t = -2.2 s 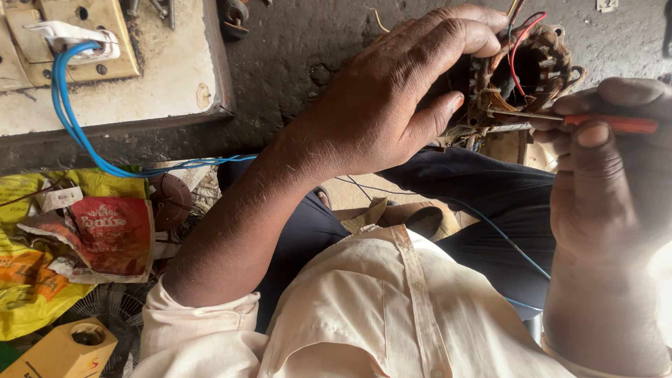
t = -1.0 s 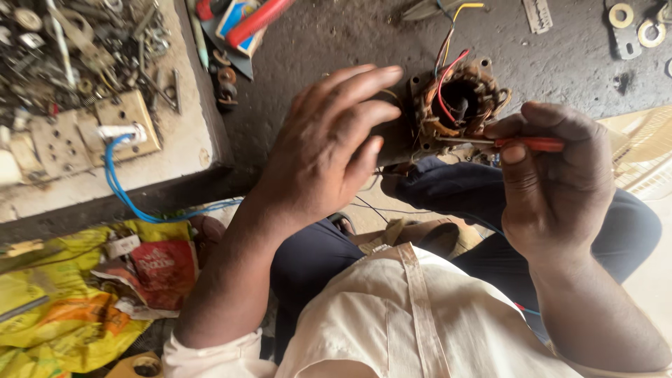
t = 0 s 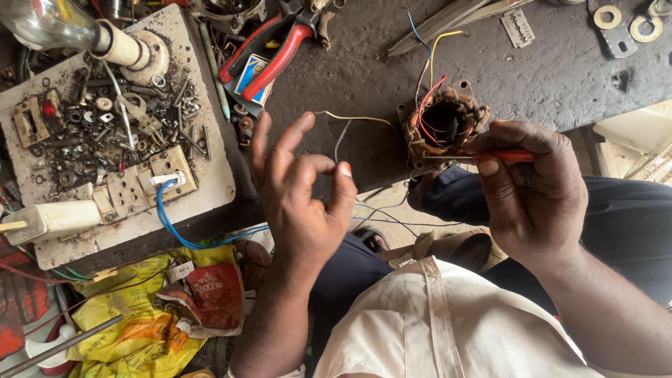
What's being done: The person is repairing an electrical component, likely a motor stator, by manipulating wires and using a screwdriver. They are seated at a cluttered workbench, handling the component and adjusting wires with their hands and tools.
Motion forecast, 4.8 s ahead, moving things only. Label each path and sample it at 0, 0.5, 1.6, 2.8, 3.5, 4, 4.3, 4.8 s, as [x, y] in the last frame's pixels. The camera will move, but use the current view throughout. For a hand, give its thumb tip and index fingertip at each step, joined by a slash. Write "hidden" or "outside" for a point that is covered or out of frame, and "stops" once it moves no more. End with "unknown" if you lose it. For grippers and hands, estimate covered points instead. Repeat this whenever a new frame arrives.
small red screwdriver: [479, 156] [481, 158] [482, 157] [443, 242] [389, 241] [384, 239] [401, 239] [418, 225]
left hand: [344, 163]/[327, 170] [345, 158]/[327, 162] [410, 170]/[416, 155] [444, 253]/[452, 240] [388, 216]/[402, 221] [390, 219]/[394, 221] [403, 217]/[408, 218] [413, 211]/[423, 209]
right hand: [488, 167]/[502, 136] [483, 164]/[499, 127] [488, 157]/[501, 117] [471, 270]/[481, 260] [449, 281]/[467, 252] [559, 176]/[591, 140] [615, 118]/[667, 62] [598, 56]/[628, 45]

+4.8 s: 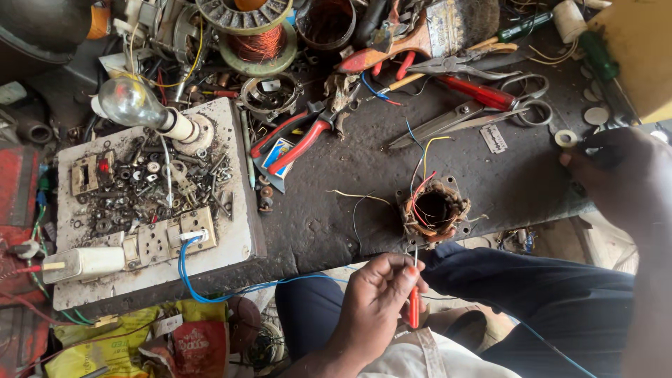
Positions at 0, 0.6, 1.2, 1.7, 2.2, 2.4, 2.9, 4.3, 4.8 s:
small red screwdriver: [415, 289] [416, 300] [357, 153] [392, 186] stops
large red-handled screwdriver: [452, 83] [452, 83] [452, 83] [452, 83] [452, 83] [488, 109] hidden [429, 312] [429, 314]
long flat dark metal blade: hidden [646, 95] [581, 131] [659, 136] [620, 154] [618, 152] [616, 157] [644, 295] [609, 296]
left hand: [412, 274]/[422, 273] [409, 277]/[418, 276] [357, 159]/[349, 160] [493, 87]/[498, 85] [486, 79]/[500, 69] [487, 97]/[491, 96] [483, 27]/[469, 20] [414, 331]/[426, 329] [416, 315]/[436, 322]
right hand: [565, 160]/[589, 154] [605, 174]/[622, 173] [552, 158]/[565, 163] [594, 155]/[597, 158] [596, 162]/[605, 156] [588, 159]/[596, 159] [609, 163]/[599, 153] [652, 314]/[609, 313] [563, 299]/[573, 297]

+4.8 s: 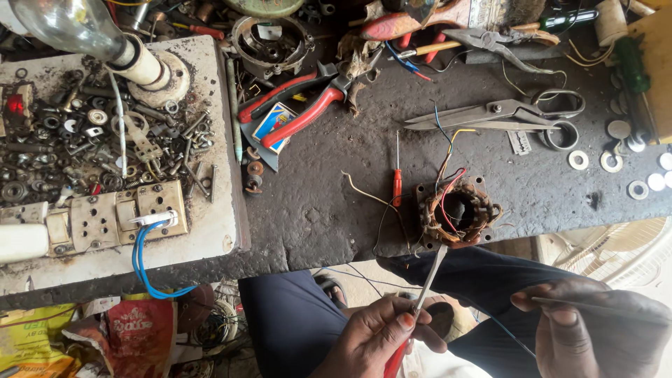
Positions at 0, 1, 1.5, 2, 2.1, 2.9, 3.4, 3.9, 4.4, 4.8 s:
long flat dark metal blade: [614, 312] [592, 307] [575, 273] [564, 263] [562, 262] [553, 265] [552, 270] [551, 274] stops
left hand: [408, 318]/[428, 325] [403, 309]/[428, 316] stops
right hand: [566, 310]/[573, 307] [528, 296]/[549, 277] [479, 262]/[529, 234] [468, 255]/[513, 229] [469, 255]/[513, 228] [461, 249]/[498, 232] [464, 254]/[502, 233] [475, 258]/[517, 244] [467, 255]/[506, 239] [465, 254]/[503, 240]

